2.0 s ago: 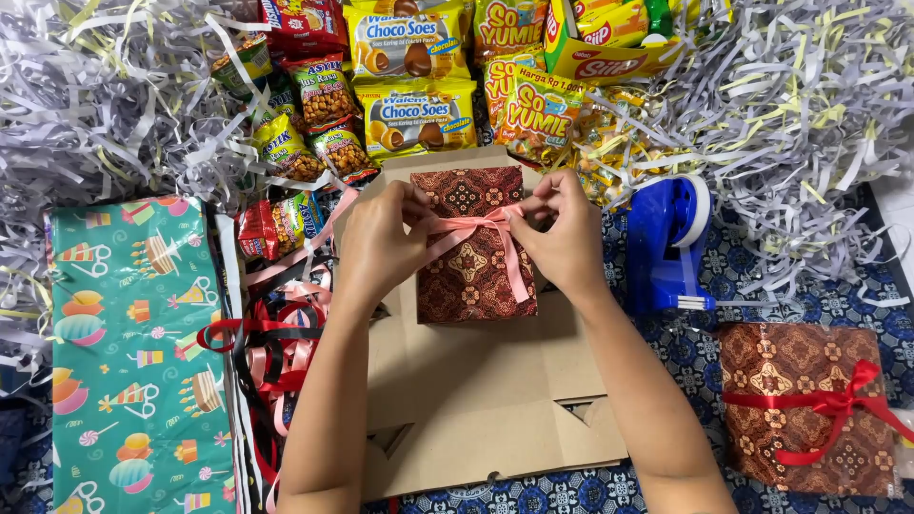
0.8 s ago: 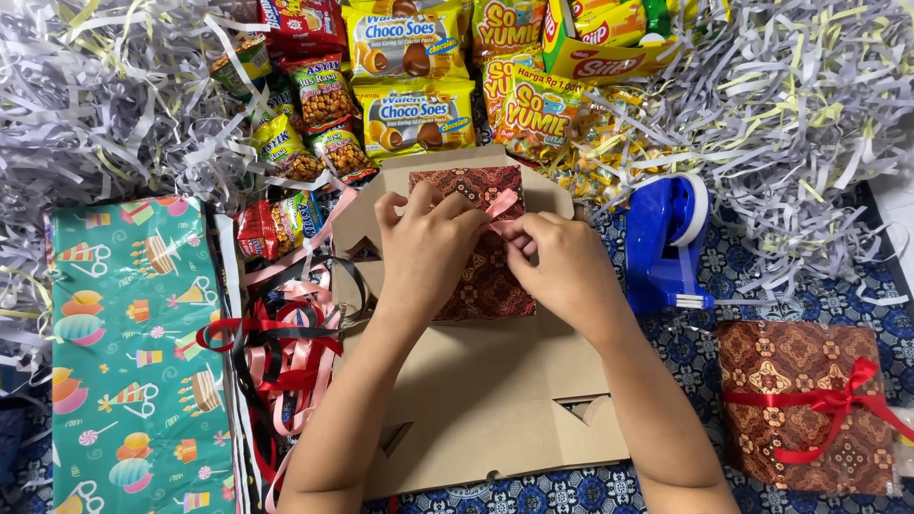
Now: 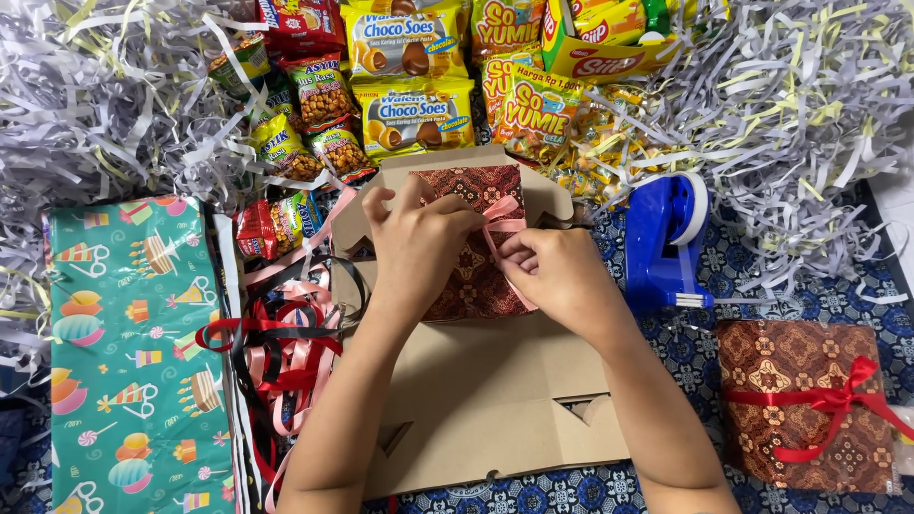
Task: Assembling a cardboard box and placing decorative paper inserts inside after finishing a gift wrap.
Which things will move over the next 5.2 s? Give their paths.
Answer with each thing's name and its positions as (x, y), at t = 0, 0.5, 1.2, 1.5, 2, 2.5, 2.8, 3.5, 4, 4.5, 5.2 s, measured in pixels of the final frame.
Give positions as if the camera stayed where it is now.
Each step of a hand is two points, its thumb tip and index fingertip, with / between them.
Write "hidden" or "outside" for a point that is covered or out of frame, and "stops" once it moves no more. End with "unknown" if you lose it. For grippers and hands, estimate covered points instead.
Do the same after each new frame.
left hand: (471, 218)/(470, 225) (445, 233)/(432, 208) (453, 226)/(437, 217) (444, 222)/(433, 214) (457, 217)/(438, 200) (483, 230)/(479, 226) (483, 230)/(476, 225) (479, 219)/(474, 213) (419, 198)/(381, 186) (416, 234)/(404, 208) (419, 237)/(402, 187)
right hand: (508, 267)/(501, 255) (508, 197)/(518, 178) (498, 209)/(509, 201) (508, 211)/(515, 210) (505, 206)/(521, 191) (513, 233)/(510, 217) (510, 245)/(511, 242) (504, 249)/(507, 249) (516, 197)/(538, 169) (524, 211)/(532, 172) (537, 218)/(527, 168)

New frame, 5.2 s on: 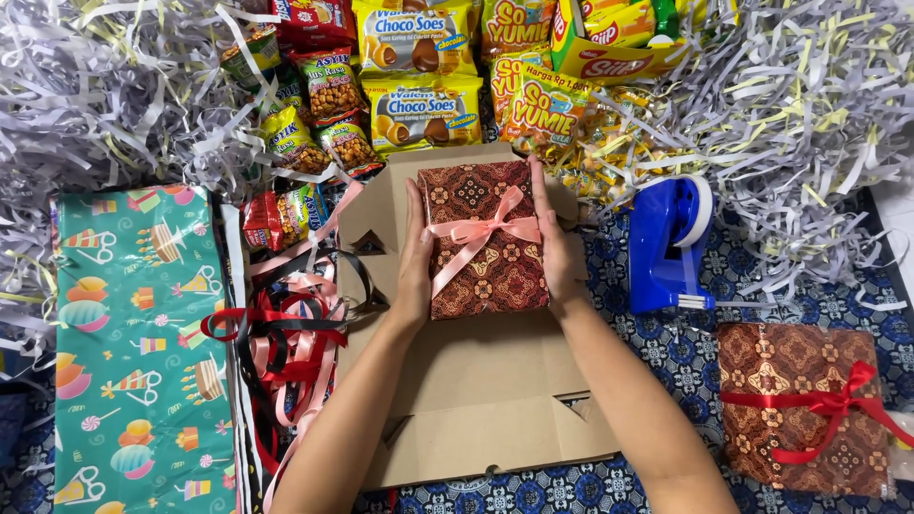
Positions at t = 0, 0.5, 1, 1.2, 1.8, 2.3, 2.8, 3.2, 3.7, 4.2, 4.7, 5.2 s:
batik-wrapped gift with pink ribbon bow: (483, 238) (481, 238) (479, 237) (480, 236) (482, 238) (481, 235) (481, 233) (600, 294) (897, 426) (901, 431) (867, 421) (867, 421)
left hand: (427, 231)/(411, 181) (418, 231)/(420, 209) (422, 229)/(421, 219) (422, 226)/(425, 217) (402, 231)/(402, 215) (429, 255)/(420, 231) (435, 249)/(410, 210) (548, 308)/(515, 251) (874, 461)/(791, 360) (881, 490)/(832, 382) (581, 321)/(574, 268) (389, 276)/(379, 257)
right hand: (544, 216)/(535, 166) (577, 213)/(569, 176) (568, 205)/(536, 208) (564, 204)/(536, 205) (579, 203)/(570, 193) (521, 227)/(523, 203) (527, 235)/(535, 191) (663, 312)/(670, 257) outside outside (810, 396)/(812, 390) (592, 292)/(615, 280)

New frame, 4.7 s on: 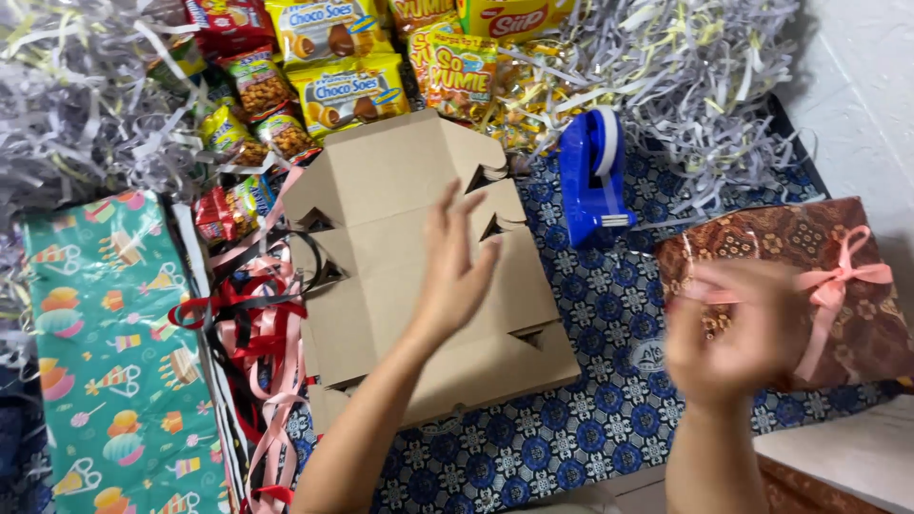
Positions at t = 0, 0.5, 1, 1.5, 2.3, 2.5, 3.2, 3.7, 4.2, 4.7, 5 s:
die-cut cardboard box blank with red printed side: (426, 274) (429, 263) (427, 262) (429, 253) (376, 128) (379, 121) (379, 124) (391, 124) (384, 124) stops
left hand: (496, 244)/(484, 196) (325, 233)/(312, 214) (293, 233)/(282, 223) (295, 231)/(285, 219) (411, 243)/(393, 188) (431, 252)/(441, 218) (440, 254)/(446, 218) (438, 260)/(457, 236) (441, 257)/(453, 234) (444, 266)/(445, 232) (438, 254)/(446, 240)
right hand: (693, 277)/(692, 270) (523, 229)/(542, 214) (522, 234)/(541, 223) (519, 238)/(536, 245) (459, 97)/(484, 93) (479, 101)/(495, 91) (490, 225)/(514, 182) (486, 226)/(523, 184) (484, 222)/(503, 181) (470, 262)/(439, 220) (473, 239)/(463, 225)

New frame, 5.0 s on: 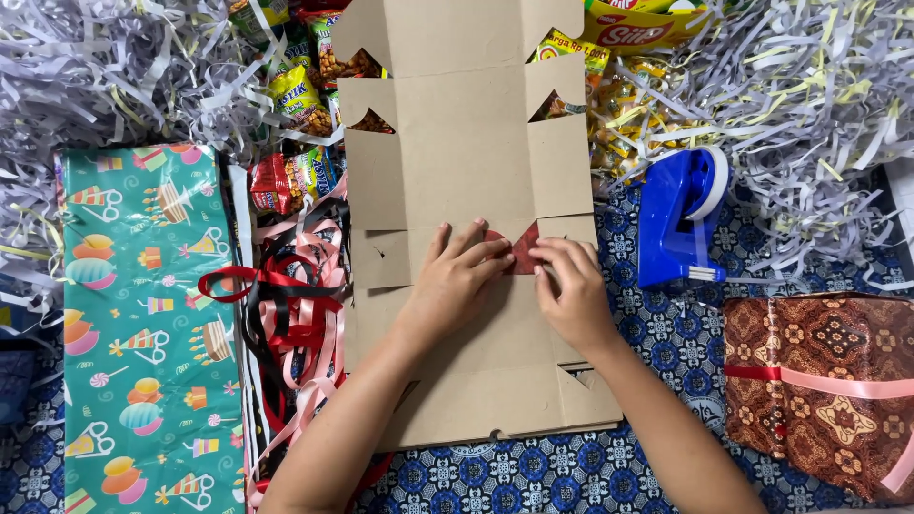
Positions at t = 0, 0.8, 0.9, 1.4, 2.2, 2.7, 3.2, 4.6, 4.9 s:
left hand: (499, 275)/(509, 262) (490, 268)/(502, 236) (475, 267)/(501, 234) (462, 270)/(501, 233) (462, 268)/(497, 227) (461, 271)/(496, 225) (485, 260)/(501, 256) (521, 276)/(534, 271) (521, 271)/(526, 273)
right hand: (541, 267)/(534, 251) (528, 266)/(516, 240) (529, 267)/(515, 243) (529, 268)/(514, 247) (510, 282)/(498, 266) (513, 283)/(499, 267) (524, 275)/(510, 264) (545, 282)/(535, 254) (546, 279)/(532, 253)

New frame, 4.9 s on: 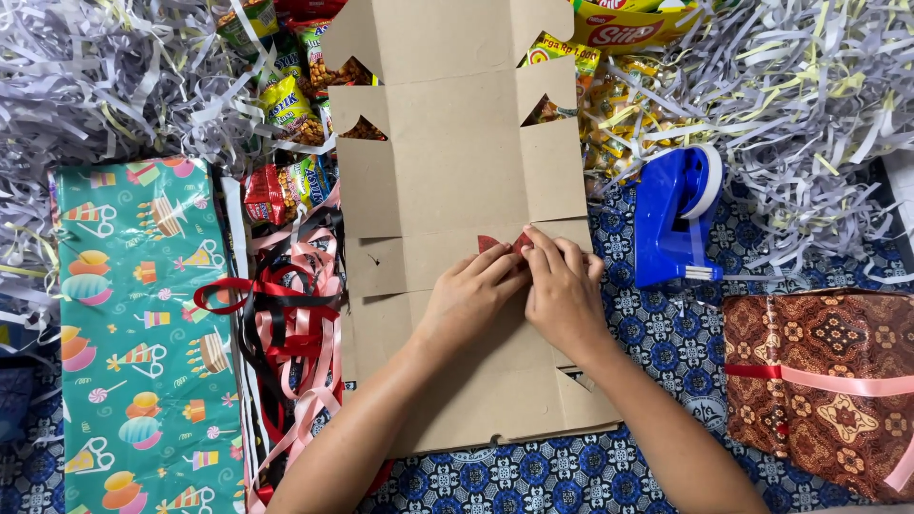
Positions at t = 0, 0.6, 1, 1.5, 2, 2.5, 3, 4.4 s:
left hand: (514, 275)/(519, 277) (493, 267)/(499, 264) (398, 257)/(352, 242) (376, 289)/(336, 267) (438, 283)/(415, 268) (426, 298)/(438, 276) (429, 297)/(435, 281) (417, 202)/(423, 207)
right hand: (540, 282)/(525, 256) (533, 275)/(517, 268) (542, 277)/(517, 270) (544, 275)/(517, 268) (544, 277)/(516, 267) (538, 276)/(518, 266) (510, 278)/(510, 250) (521, 206)/(531, 186)

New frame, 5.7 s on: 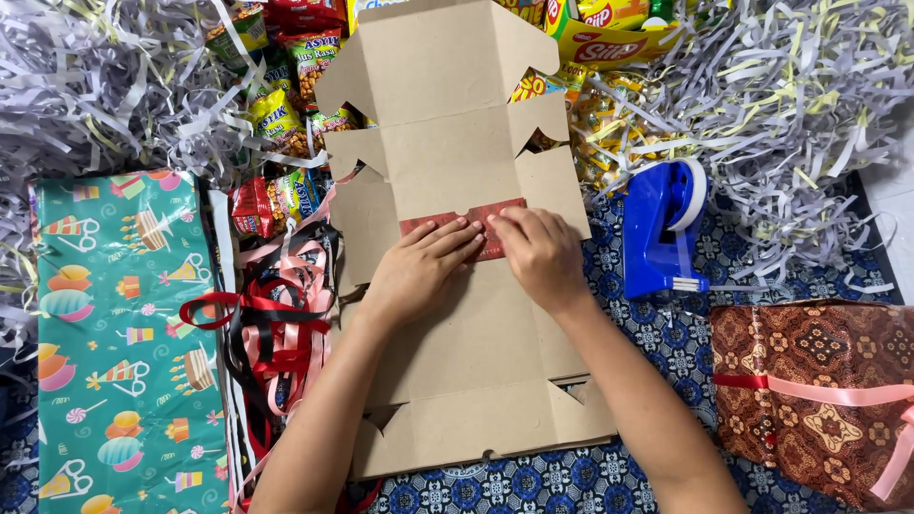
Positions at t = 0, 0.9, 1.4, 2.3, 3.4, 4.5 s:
left hand: (466, 263)/(480, 241) (472, 262)/(470, 236) (466, 253)/(468, 253) (469, 271)/(461, 270) (461, 252)/(469, 255) (470, 256)/(454, 217)
right hand: (500, 228)/(495, 221) (487, 248)/(491, 247) (485, 254)/(488, 250) (486, 258)/(487, 249) (484, 256)/(489, 237) (486, 248)/(490, 235)

